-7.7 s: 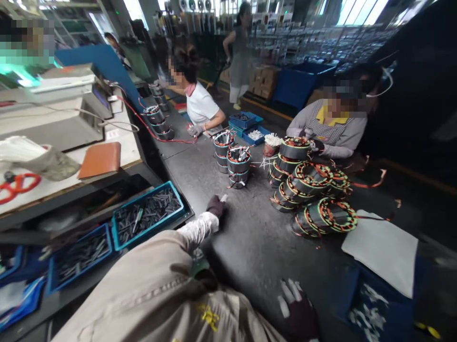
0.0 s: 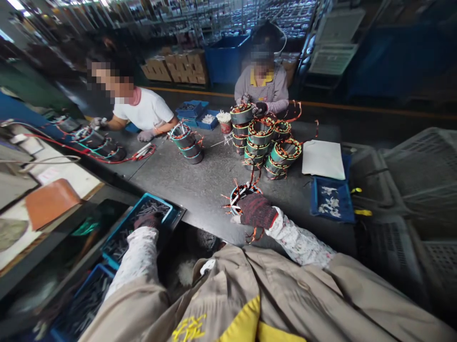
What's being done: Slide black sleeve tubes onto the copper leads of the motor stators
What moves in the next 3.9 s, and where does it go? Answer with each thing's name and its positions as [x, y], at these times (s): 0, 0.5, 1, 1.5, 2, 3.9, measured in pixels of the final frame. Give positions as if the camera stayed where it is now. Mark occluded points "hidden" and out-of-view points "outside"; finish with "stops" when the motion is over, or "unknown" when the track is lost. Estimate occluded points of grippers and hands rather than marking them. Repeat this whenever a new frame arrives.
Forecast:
bunch of black sleeve tubes: hidden hidden hidden [164, 209] [212, 215] hidden

